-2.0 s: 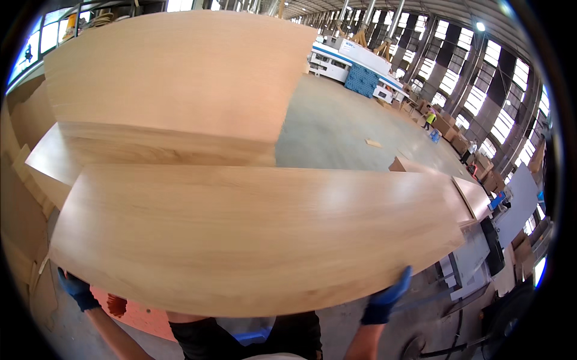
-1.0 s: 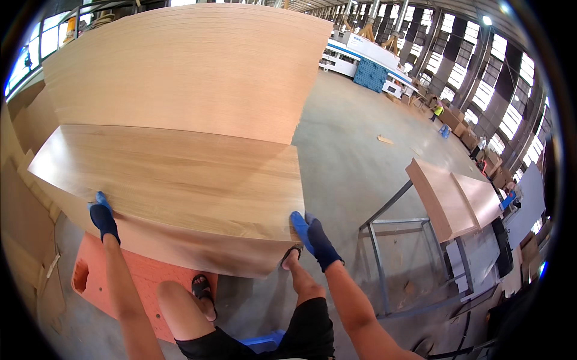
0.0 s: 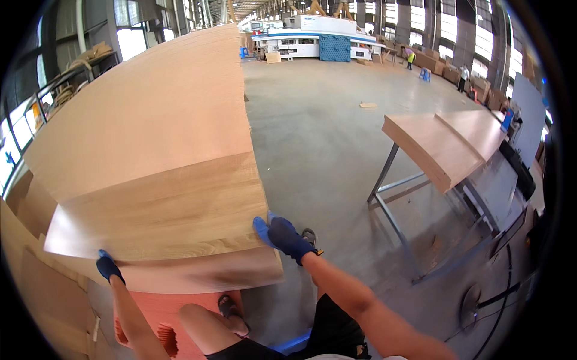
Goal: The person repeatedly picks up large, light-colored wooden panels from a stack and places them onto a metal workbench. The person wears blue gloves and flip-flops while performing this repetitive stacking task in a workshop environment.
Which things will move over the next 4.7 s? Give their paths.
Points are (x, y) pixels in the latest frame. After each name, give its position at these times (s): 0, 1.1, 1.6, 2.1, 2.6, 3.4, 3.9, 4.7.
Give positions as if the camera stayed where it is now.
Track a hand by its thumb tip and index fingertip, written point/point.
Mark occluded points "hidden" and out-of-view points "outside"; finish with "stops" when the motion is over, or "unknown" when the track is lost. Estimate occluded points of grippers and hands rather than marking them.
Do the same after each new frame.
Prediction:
light wood-grain panel: (471, 130) (471, 130) (471, 130) (471, 130) (471, 130) (363, 216) (243, 297) (208, 231)
left hand: (100, 248)/(109, 257) (181, 266)/(184, 267) (135, 250)/(140, 253) (137, 254)/(142, 254) (247, 281)/(251, 275) (271, 307)/(268, 294) (110, 342)/(108, 331) (123, 268)/(129, 267)
right hand: (258, 219)/(270, 215) (263, 234)/(272, 222) (260, 233)/(268, 223) (259, 235)/(264, 225) (456, 192)/(439, 182) (372, 284)/(351, 279) (474, 241)/(463, 229) (343, 231)/(345, 219)

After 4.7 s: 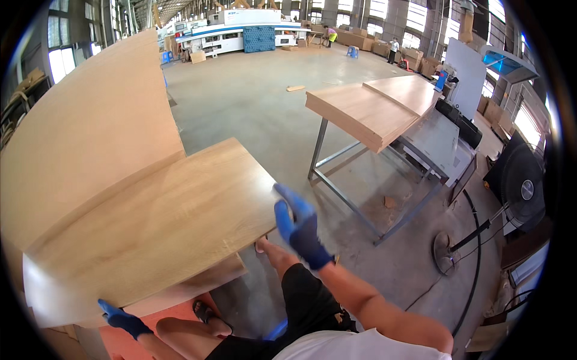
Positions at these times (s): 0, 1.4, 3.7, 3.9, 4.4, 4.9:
light wood-grain panel: (153, 229) (120, 224) (124, 221) stops
light wood-grain panel: (408, 92) (408, 92) (408, 92) (408, 92) (408, 92) (361, 121)
left hand: (96, 298)/(100, 296) (65, 287)/(74, 295) (125, 293)/(128, 291) (126, 293)/(129, 293) (124, 298)/(126, 296) (158, 286)/(158, 273)
right hand: (280, 204)/(281, 193) (200, 218)/(212, 220) (326, 293)/(326, 295) (338, 277)/(333, 280) (402, 150)/(385, 151) (359, 176)/(339, 186)

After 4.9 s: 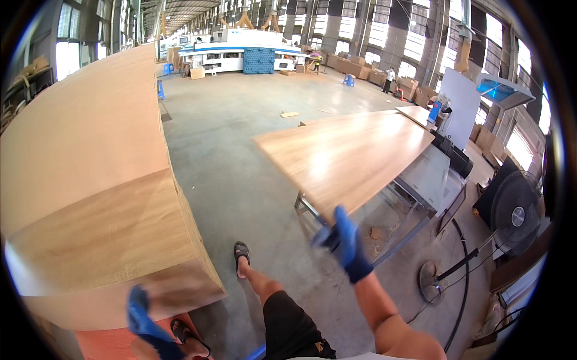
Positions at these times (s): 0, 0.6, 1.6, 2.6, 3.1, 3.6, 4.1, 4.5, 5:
light wood-grain panel: (347, 160) (221, 250) (122, 256) (102, 241) (95, 237) (96, 236) (101, 235) stops
left hand: (136, 304)/(137, 291) (125, 351)/(122, 343) (81, 310)/(77, 304) (54, 282)/(55, 293) (49, 283)/(51, 290) (50, 283)/(54, 289) (46, 279)/(57, 292) (44, 280)/(55, 291) (46, 281)/(53, 288)
right hand: (342, 214)/(322, 222) (416, 215)/(399, 210) (219, 313)/(205, 311) (191, 228)/(193, 228) (183, 231)/(190, 232) (185, 233)/(190, 226) (200, 278)/(203, 259) (217, 314)/(213, 308) (239, 312)/(235, 309)

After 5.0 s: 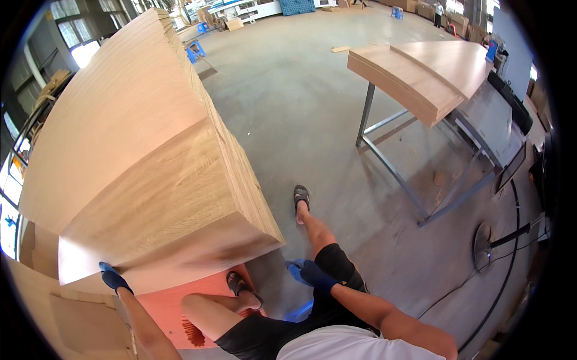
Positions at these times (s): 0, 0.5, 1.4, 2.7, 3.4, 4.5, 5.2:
light wood-grain panel: (446, 65) (446, 65) (381, 131) (145, 234) (131, 221) (143, 203) (147, 199)
left hand: (101, 261)/(109, 264) (102, 260)/(107, 263) (306, 244)/(301, 226) (129, 286)/(129, 282) (101, 261)/(107, 270) (100, 262)/(107, 264) (97, 263)/(108, 270)
right hand: (292, 266)/(289, 262) (431, 154)/(415, 150) (364, 231)/(348, 238) (264, 274)/(252, 268) (230, 185)/(246, 190) (230, 189)/(241, 192) (231, 189)/(237, 190)

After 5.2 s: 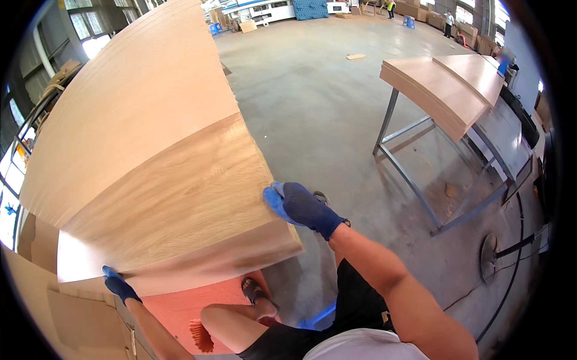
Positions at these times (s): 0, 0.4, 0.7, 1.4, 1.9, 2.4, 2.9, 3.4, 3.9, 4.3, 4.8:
light wood-grain panel: (472, 75) (472, 75) (472, 75) (476, 93) (488, 135) (387, 287) (207, 317) (176, 216) (131, 223) (139, 214) (143, 202)
left hand: (104, 265)/(115, 272) (101, 267)/(112, 266) (120, 269)/(126, 267) (264, 271)/(266, 265) (359, 234)/(372, 225) (169, 332)/(168, 320) (130, 332)/(122, 327) (126, 272)/(122, 269) (103, 262)/(107, 266) (99, 265)/(104, 267) (95, 265)/(106, 268)
right hand: (270, 193)/(274, 194) (302, 207)/(293, 216) (361, 219)/(348, 223) (477, 125)/(461, 132) (428, 212)/(413, 218) (514, 171)/(500, 161) (439, 212)/(421, 197) (301, 276)/(283, 270) (288, 176)/(289, 179) (268, 189)/(276, 187) (262, 192)/(275, 182)

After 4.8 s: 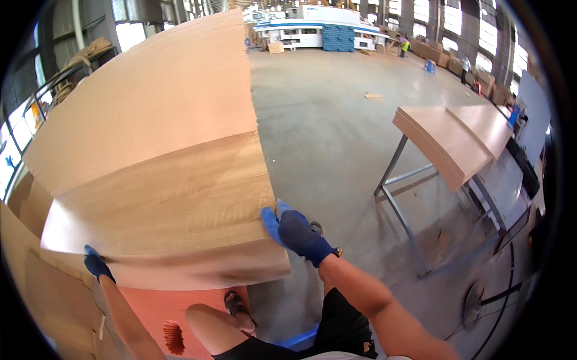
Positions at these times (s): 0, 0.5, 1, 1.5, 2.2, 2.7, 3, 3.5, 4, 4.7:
light wood-grain panel: (162, 198) (188, 217) (188, 217) (188, 217) (188, 217) (188, 217) (188, 217) (188, 217) (188, 217) hidden
light wood-grain panel: (482, 128) (482, 128) (482, 128) (482, 128) (464, 142) (458, 159) (426, 200) (305, 258) (207, 247) (157, 206)
left hand: (85, 244)/(96, 250) (186, 274)/(183, 266) (248, 284)/(248, 283) (252, 284)/(252, 283) (253, 287)/(252, 286) (324, 269)/(333, 267) (378, 285)/(380, 277) (100, 306)/(106, 291) (93, 293)/(96, 280) (93, 241)/(95, 247)
right hand: (267, 213)/(281, 205) (273, 235)/(284, 215) (321, 269)/(313, 263) (403, 247)/(390, 244) (476, 185)/(455, 189) (454, 216)/(429, 233) (412, 298)/(393, 300) (504, 222)/(494, 209) (307, 290)/(288, 284) (300, 196)/(298, 199)

